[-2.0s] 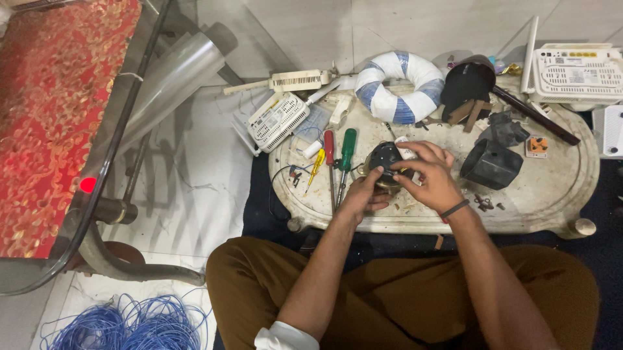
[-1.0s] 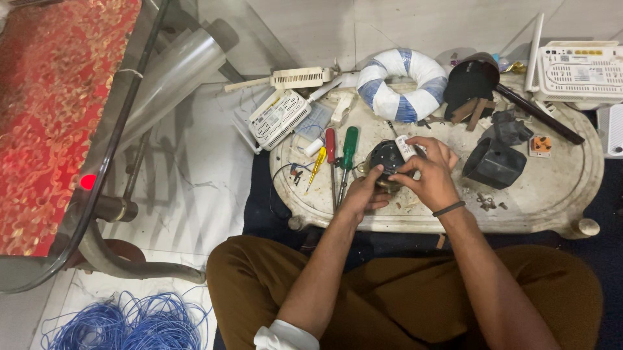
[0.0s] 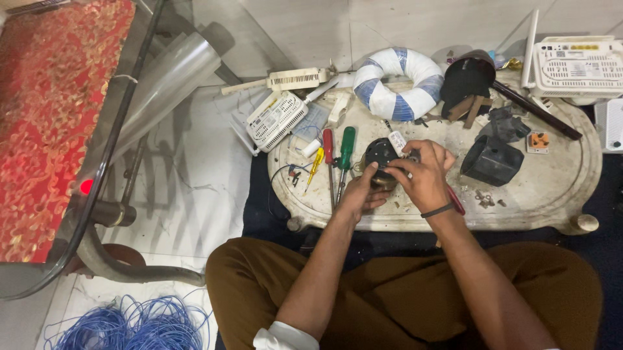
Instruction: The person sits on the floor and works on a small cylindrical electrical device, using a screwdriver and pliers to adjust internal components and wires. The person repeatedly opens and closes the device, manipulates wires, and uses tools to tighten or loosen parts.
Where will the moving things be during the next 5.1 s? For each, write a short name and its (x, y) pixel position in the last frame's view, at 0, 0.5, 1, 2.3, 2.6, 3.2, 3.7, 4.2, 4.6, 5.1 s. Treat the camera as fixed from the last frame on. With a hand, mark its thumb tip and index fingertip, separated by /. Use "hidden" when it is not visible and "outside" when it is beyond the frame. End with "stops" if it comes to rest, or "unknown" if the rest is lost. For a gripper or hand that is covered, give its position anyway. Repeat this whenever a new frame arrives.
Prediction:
black cylindrical electric motor with white capacitor: (383, 161) (382, 161) (384, 161) (387, 168) (390, 166) (410, 158) stops
left hand: (373, 163)/(385, 178) (372, 163)/(384, 176) (377, 164)/(385, 176) (363, 184)/(359, 177) (367, 176)/(365, 172) (371, 173)/(371, 168) (377, 174)/(375, 169) (376, 176)/(379, 168) (382, 176)/(381, 170) (377, 174)/(379, 166)
right hand: (388, 174)/(392, 166) (386, 170)/(395, 162) (388, 168)/(398, 163) (377, 189)/(387, 148) (382, 183)/(395, 144) (405, 167)/(420, 136) (404, 170)/(415, 139) (401, 174)/(412, 142) (408, 166)/(419, 138) (407, 168)/(417, 141)

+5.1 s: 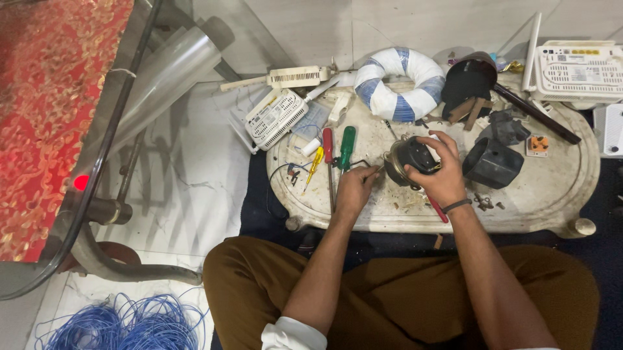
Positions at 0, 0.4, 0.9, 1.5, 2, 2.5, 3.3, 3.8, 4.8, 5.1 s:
black cylindrical electric motor with white capacitor: (410, 161) (406, 164) (408, 163) (404, 165) (403, 166) (402, 170) (400, 169) (400, 169) (397, 171) (394, 170)
left hand: (377, 174)/(378, 166) (374, 177)/(375, 169) (382, 178)/(380, 171) (372, 174)/(376, 166) (375, 172)/(377, 162) (373, 171)/(377, 162) (373, 166)/(371, 159) (376, 165)/(376, 162) (374, 168)/(375, 164) (373, 159)/(367, 144)
right hand: (407, 169)/(417, 142) (402, 176)/(411, 145) (406, 173)/(415, 143) (409, 174)/(414, 145) (411, 175)/(415, 143) (410, 173)/(414, 146) (416, 168)/(409, 148) (417, 166)/(410, 148) (413, 170)/(406, 149) (405, 171)/(403, 148)

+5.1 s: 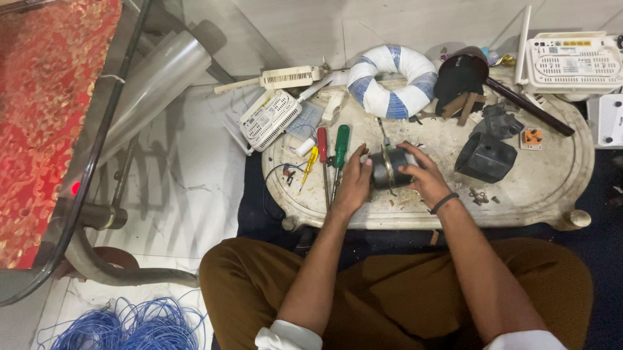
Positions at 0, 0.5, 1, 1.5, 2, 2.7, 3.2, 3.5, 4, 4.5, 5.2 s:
left hand: (369, 158)/(362, 143) (370, 159)/(349, 147) (390, 171)/(362, 156) (377, 165)/(364, 154) (376, 168)/(363, 155) (364, 162)/(353, 156) (364, 164)/(355, 156) (364, 164)/(355, 157) (352, 154)/(364, 158) (349, 166)/(352, 162) (373, 162)/(366, 165)
right hand: (402, 169)/(399, 146) (389, 176)/(392, 150) (397, 166)/(399, 146) (409, 165)/(399, 144) (428, 157)/(427, 151) (419, 170)/(417, 159) (415, 168)/(411, 158) (400, 160)/(395, 154) (387, 171)/(401, 148) (391, 168)/(406, 142) (386, 178)/(406, 142)

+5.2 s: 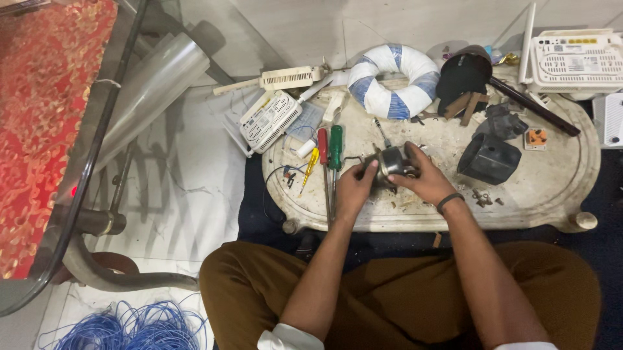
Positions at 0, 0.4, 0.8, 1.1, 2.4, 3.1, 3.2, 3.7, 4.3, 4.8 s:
black cylindrical electric motor with white capacitor: (387, 166) (381, 173) (376, 175) (374, 174) (378, 178) stops
left hand: (375, 164)/(367, 167) (377, 165)/(365, 164) (373, 166)/(364, 164) (374, 174)/(363, 165) (377, 170)/(367, 166) (385, 174)/(370, 169) stops
right hand: (388, 180)/(409, 143) (384, 194)/(393, 154) (399, 170)/(395, 151) (412, 155)/(406, 146) (400, 159)/(400, 150) (389, 170)/(387, 161) stops

